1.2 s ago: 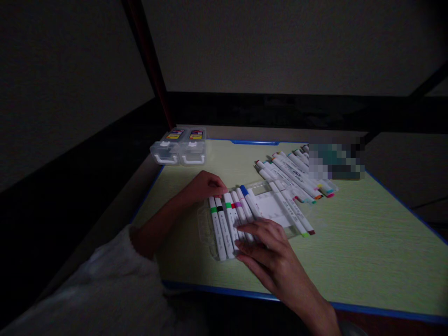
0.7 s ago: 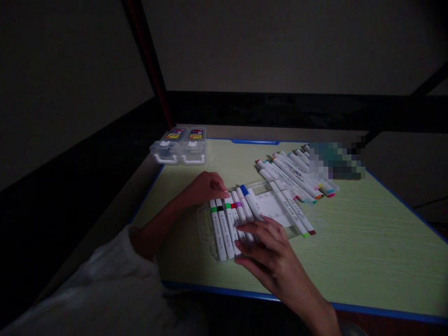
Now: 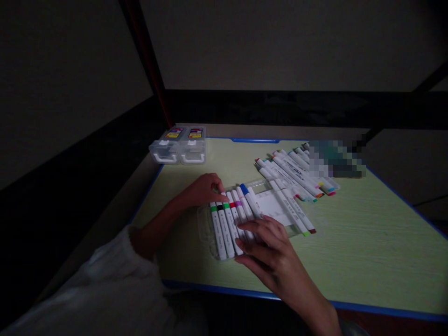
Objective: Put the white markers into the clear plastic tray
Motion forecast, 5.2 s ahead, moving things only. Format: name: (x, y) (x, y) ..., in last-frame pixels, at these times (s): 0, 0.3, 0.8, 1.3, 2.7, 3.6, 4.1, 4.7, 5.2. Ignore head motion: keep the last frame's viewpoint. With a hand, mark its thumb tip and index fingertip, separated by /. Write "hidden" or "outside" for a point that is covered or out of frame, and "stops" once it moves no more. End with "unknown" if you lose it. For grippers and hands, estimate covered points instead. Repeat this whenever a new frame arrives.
white marker with purple band: (242, 213) (242, 213) (242, 213) (242, 213) (239, 222) (235, 226) stops
white marker with pink end: hidden hidden hidden hidden (243, 208) (254, 205) (256, 206) (268, 204) (269, 202)
white marker with blue cap: (252, 204) (252, 204) (252, 204) (252, 204) (249, 204) (259, 200) (262, 208) stops
left hand: (226, 201)/(223, 197) (226, 201)/(223, 197) (227, 202)/(223, 197) (227, 202)/(223, 197) (231, 203)/(237, 203) (229, 201)/(234, 203) (226, 199)/(233, 203) (224, 196)/(230, 203) (231, 194)/(232, 198)
right hand: (238, 259)/(237, 248) (238, 258)/(235, 247) (237, 257)/(235, 248) (238, 257)/(235, 248) (244, 238)/(242, 232) (255, 231)/(253, 218) (259, 229)/(257, 217) (266, 230)/(265, 214) (266, 230)/(267, 214)

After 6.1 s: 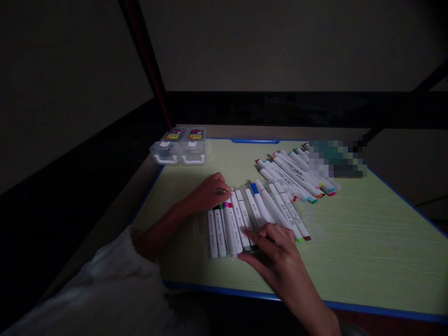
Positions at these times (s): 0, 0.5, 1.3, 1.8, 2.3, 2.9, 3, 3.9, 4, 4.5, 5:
white marker with purple band: (230, 227) (230, 227) (230, 227) (230, 227) (230, 227) (232, 220) (232, 220) (238, 218) stops
white marker with pale end: (239, 219) (240, 220) (239, 218) (239, 216) (231, 207) (222, 212) (223, 212) (224, 219) stops
left hand: (229, 195)/(233, 198) (230, 195)/(233, 197) (231, 189)/(231, 192) (235, 188)/(230, 188) (225, 176)/(222, 179) (221, 181)/(220, 185) (221, 182)/(220, 186) (230, 189)/(235, 192) (232, 190)/(237, 194) (229, 190)/(235, 193) (228, 190)/(234, 192)
right hand: (242, 254)/(241, 230) (242, 253)/(242, 229) (241, 252)/(241, 228) (241, 252)/(241, 226) (242, 257)/(236, 238) (239, 257)/(230, 248) (239, 255)/(231, 247) (243, 252)/(236, 253) (243, 253)/(236, 253) (247, 253)/(238, 243) (251, 253)/(243, 244)

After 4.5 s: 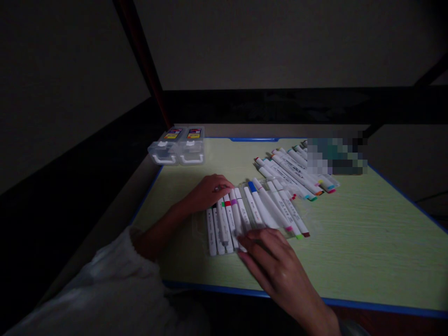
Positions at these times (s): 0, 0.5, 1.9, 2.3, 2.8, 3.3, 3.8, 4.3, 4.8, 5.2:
right hand: (246, 252)/(237, 242) (250, 251)/(242, 243) (248, 250)/(239, 248) (246, 253)/(241, 250) (247, 252)/(240, 250) (245, 251)/(239, 251) (258, 253)/(256, 255) (257, 249)/(259, 254) stops

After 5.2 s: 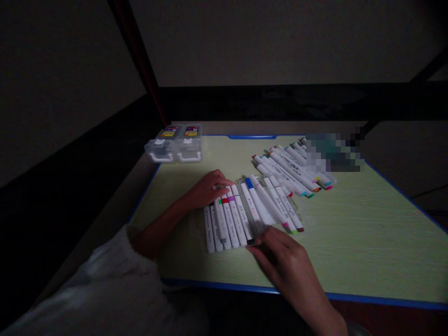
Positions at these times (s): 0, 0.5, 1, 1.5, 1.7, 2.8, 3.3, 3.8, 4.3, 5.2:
white marker with black end: (242, 215) (242, 213) (242, 214) (240, 213) (239, 214) (249, 207) (264, 203) (272, 200) stops
left hand: (227, 189)/(234, 188) (227, 189)/(235, 186) (228, 186)/(235, 184) (232, 186)/(232, 185) (231, 186)/(233, 183) (233, 174)/(233, 173) (249, 173)/(250, 173) (257, 173)/(257, 172) (254, 177)/(261, 175) (245, 185)/(259, 189)
right hand: (253, 245)/(258, 253) (253, 245)/(257, 253) (251, 247)/(256, 253) (277, 231)/(277, 237) (281, 215)/(281, 213) (275, 232)/(273, 232) (277, 238)/(275, 228) (283, 234)/(280, 219) (283, 231)/(280, 218) (282, 231)/(274, 225)

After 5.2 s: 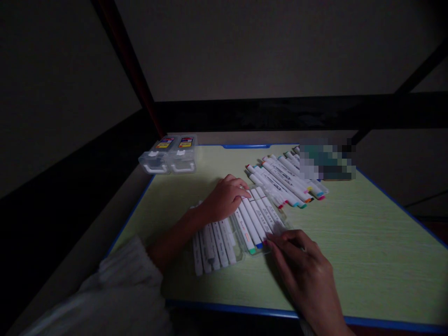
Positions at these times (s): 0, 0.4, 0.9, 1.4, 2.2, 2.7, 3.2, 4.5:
left hand: (238, 197)/(252, 201) (237, 197)/(252, 202) (237, 198)/(252, 202) (231, 191)/(248, 191) (207, 198)/(208, 199) (227, 188)/(236, 187) (235, 192)/(241, 196) (230, 190)/(238, 196)

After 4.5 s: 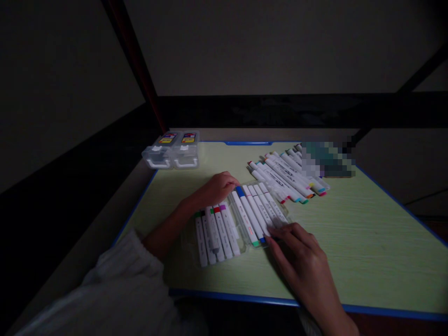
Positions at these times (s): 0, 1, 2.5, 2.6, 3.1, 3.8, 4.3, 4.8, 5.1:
white marker with blue cap: (251, 215) (252, 215) (250, 216) (248, 216) (251, 219) (249, 215) (242, 220) stops
left hand: (233, 185)/(240, 191) (236, 187)/(241, 190) (240, 190)/(236, 194) (240, 188)/(234, 192) (240, 187)/(236, 191) (238, 186)/(237, 185) (235, 189)/(233, 191) (231, 192)/(233, 194) (230, 192)/(232, 195)
right hand: (272, 241)/(267, 233) (272, 241)/(267, 234) (267, 247)/(262, 236) (266, 249)/(261, 237) (269, 253)/(260, 233) (268, 255)/(256, 236) (253, 256)/(244, 245) stops

